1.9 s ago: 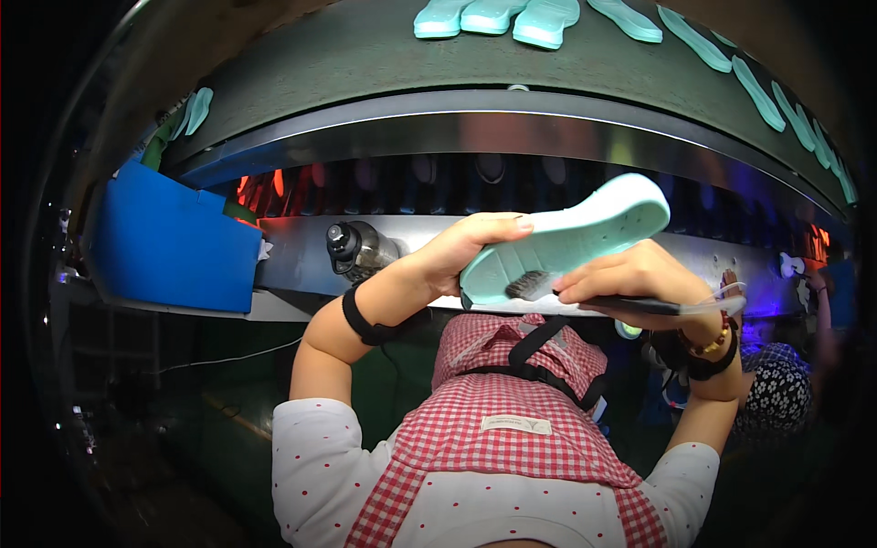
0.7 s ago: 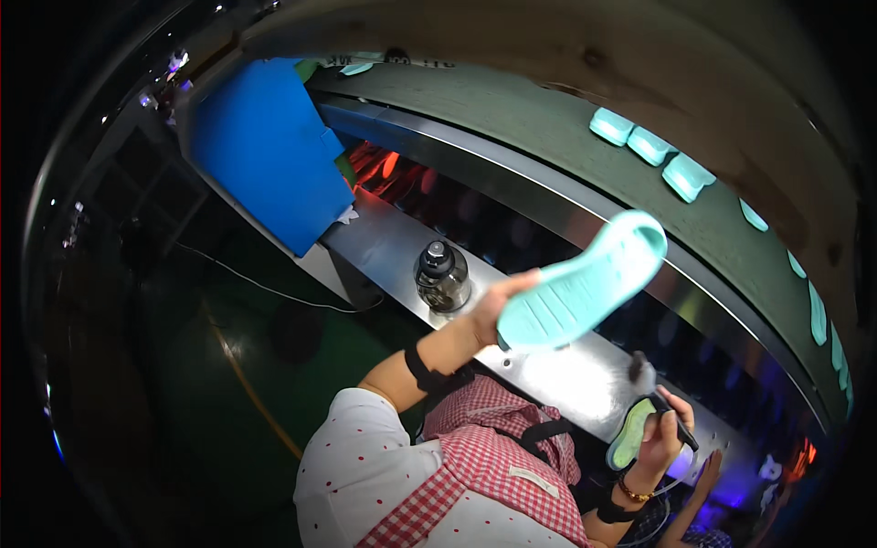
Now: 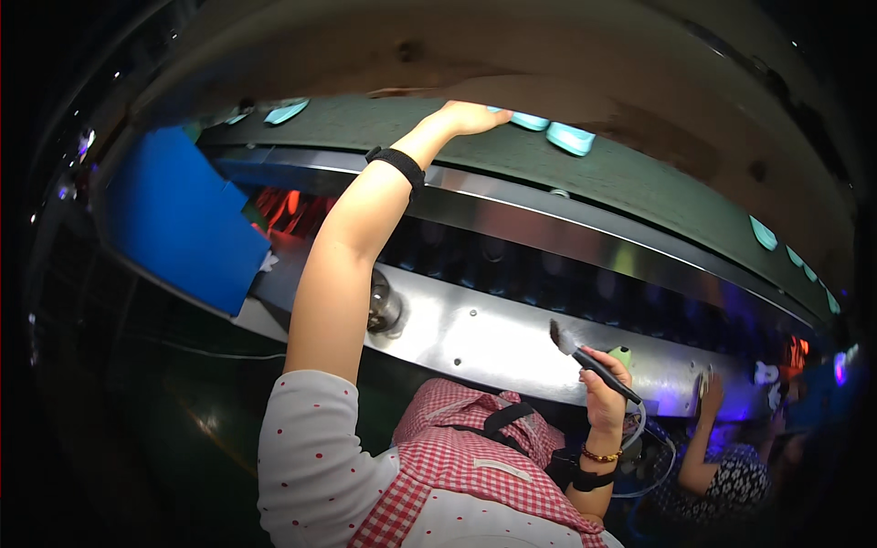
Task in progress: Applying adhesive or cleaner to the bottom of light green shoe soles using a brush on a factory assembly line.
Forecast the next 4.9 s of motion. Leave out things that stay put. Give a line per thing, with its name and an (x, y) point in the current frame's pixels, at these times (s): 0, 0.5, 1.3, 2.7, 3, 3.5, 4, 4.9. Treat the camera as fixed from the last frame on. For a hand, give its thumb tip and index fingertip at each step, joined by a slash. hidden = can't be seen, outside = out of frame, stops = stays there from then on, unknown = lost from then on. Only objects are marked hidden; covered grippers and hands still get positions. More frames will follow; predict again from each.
black-handled glue brush: (592, 363) (607, 366) (581, 314) (578, 408) (583, 388) (593, 387) (598, 411) (581, 365)
mint green shoe sole: (493, 108) (448, 171) (524, 346) (492, 281) (500, 273) (572, 293) (561, 358) (511, 339)
left hand: (504, 118)/(499, 89) (429, 178)/(424, 168) (487, 299)/(554, 313) (425, 261)/(523, 248) (430, 249)/(532, 241) (515, 297)/(554, 304) (540, 339)/(552, 346) (472, 284)/(544, 296)
right hand: (587, 374)/(594, 353) (605, 373)/(609, 359) (573, 315)/(572, 302) (568, 410)/(568, 392) (575, 396)/(575, 378) (572, 403)/(567, 385) (590, 419)/(583, 407) (567, 372)/(568, 356)

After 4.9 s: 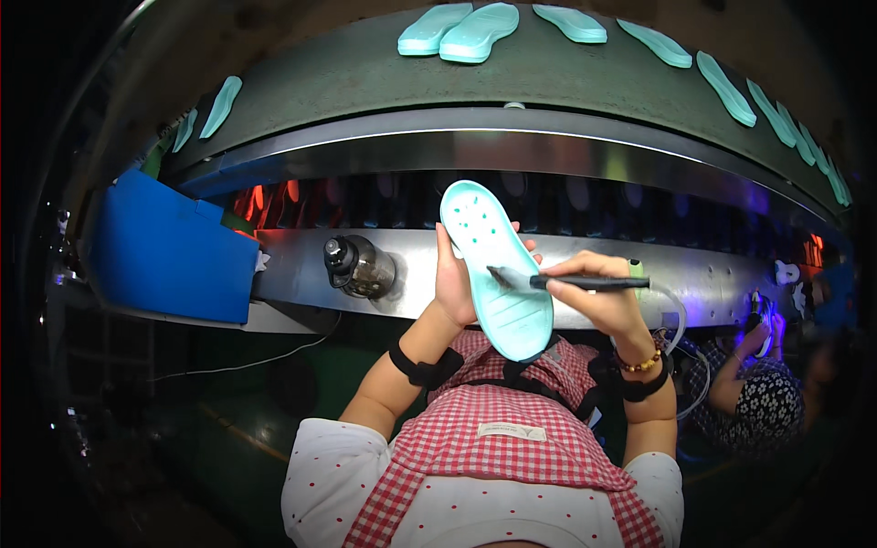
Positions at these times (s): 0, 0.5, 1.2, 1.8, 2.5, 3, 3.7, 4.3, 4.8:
black-handled glue brush: (567, 281) (579, 299) (583, 300) (559, 313) (560, 331) (581, 354) (576, 296) (626, 282) (613, 296)
mint green shoe sole: (496, 270) (480, 259) (456, 220) (496, 186) (515, 186) (549, 292) (548, 271) (368, 142) (234, 112)
mint green shoe sole: (432, 29) (432, 29) (432, 29) (432, 29) (432, 29) (432, 29) (432, 29) (429, 55) (428, 67)
left hand: (438, 222)/(516, 217) (401, 229)/(494, 206) (371, 212)/(475, 179) (434, 218)/(500, 191) (455, 221)/(503, 199) (512, 277)/(542, 279) (505, 262)/(539, 266) (290, 167)/(349, 131) (423, 66)/(412, 41)
right hand: (554, 291)/(551, 273) (555, 324)/(550, 303) (572, 317)/(566, 298) (555, 322)/(546, 305) (550, 347)/(544, 332) (573, 360)/(559, 355) (572, 304)/(564, 286) (640, 294)/(632, 272) (620, 300)/(613, 284)

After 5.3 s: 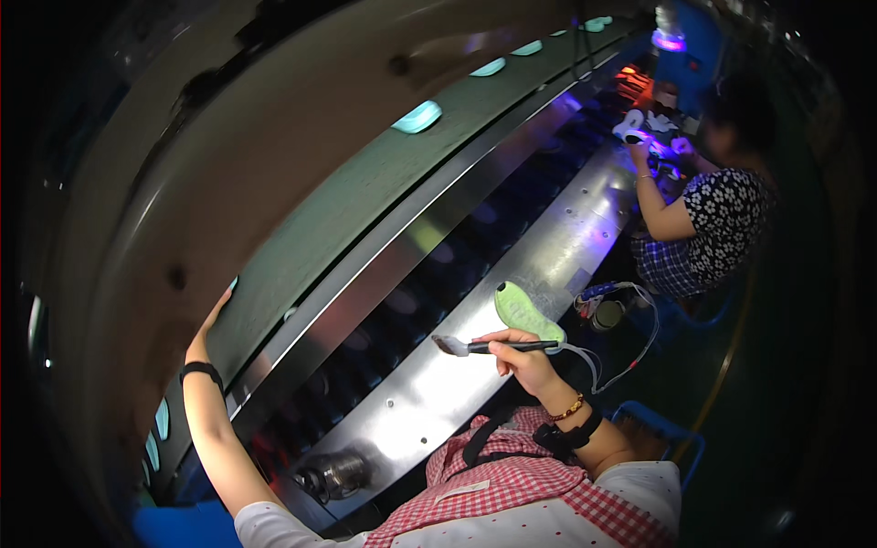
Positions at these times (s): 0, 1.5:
black-handled glue brush: (493, 347) (443, 340)
mint green shoe sole: (233, 285) (308, 370)
left hand: (226, 293)/(212, 293) (341, 423)/(338, 384)
right hand: (494, 347)/(482, 343) (453, 345)/(439, 331)

